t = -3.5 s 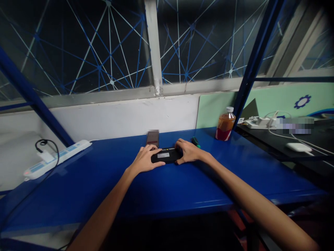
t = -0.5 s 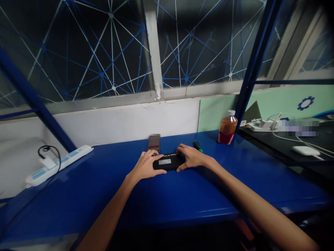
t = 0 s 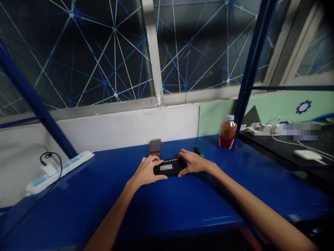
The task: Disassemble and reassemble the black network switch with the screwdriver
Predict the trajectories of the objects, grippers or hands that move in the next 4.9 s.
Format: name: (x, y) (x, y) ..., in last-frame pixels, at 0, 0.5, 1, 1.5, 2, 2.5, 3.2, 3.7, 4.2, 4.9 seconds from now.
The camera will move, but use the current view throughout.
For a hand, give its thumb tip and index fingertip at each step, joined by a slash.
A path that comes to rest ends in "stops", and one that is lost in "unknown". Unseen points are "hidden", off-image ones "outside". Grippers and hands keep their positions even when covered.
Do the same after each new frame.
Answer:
black network switch: (168, 168) (169, 168) (169, 167) (170, 166) (169, 166) (168, 164) (168, 163) (168, 161) (167, 161) (167, 166)
left hand: (167, 178)/(165, 162) (169, 177)/(166, 163) (167, 179)/(167, 162) (169, 178)/(167, 162) (163, 176)/(160, 161) (164, 174)/(161, 160) (161, 171)/(160, 161) (160, 164)/(159, 159) (159, 163)/(159, 160) (159, 174)/(159, 163)
right hand: (179, 178)/(179, 162) (181, 176)/(180, 160) (181, 176)/(180, 160) (182, 176)/(182, 159) (182, 175)/(182, 158) (181, 172)/(180, 156) (178, 164)/(179, 160) (178, 159)/(180, 160) (177, 164)/(183, 163) (178, 173)/(178, 161)

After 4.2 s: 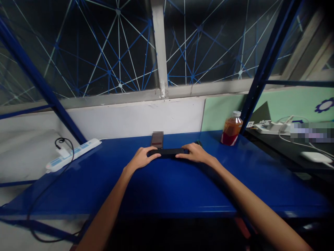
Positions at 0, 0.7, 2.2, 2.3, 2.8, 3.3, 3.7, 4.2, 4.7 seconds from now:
black network switch: (168, 153) (167, 158) (167, 161) stops
left hand: (160, 154)/(159, 151) (159, 164)/(160, 155) (164, 170)/(164, 156) (164, 170)/(164, 156) (163, 172)/(162, 159) (163, 171)/(162, 159) (163, 170)/(162, 158) (162, 171)/(164, 153) (159, 170)/(161, 157)
right hand: (176, 156)/(183, 156) (176, 164)/(178, 154) (178, 171)/(180, 155) (178, 171)/(180, 155) (178, 172)/(179, 157) (177, 171)/(178, 156) stops

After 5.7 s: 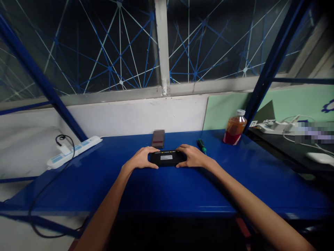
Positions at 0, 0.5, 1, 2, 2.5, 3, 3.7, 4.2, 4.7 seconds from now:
green and black screwdriver: (203, 148) (203, 148) (203, 148) (203, 146) (194, 136) (191, 136) (188, 137) stops
left hand: (157, 168)/(161, 151) (160, 168)/(161, 152) (160, 168)/(161, 152) (180, 170)/(181, 152) (181, 167)/(181, 152) (182, 170)/(181, 153) (180, 158)/(179, 156) (178, 157)/(179, 157) (178, 155)/(178, 155)
right hand: (177, 167)/(175, 150) (178, 168)/(179, 153) (177, 167)/(178, 152) (197, 146)/(202, 145) (192, 134)/(193, 134) (189, 136)/(192, 135) (189, 135)/(190, 134) stops

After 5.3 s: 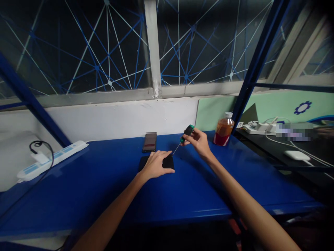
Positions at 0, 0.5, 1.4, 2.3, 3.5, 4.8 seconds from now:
black network switch: (158, 163) (159, 156) stops
green and black screwdriver: (185, 137) (189, 134) (188, 135) (189, 135) stops
left hand: (175, 172)/(174, 151) (172, 163)/(169, 143) stops
right hand: (184, 135)/(186, 135) (190, 131)/(193, 131) (188, 132)/(192, 126) (191, 130)/(193, 126) (189, 133)/(193, 126) (191, 131)/(194, 128)

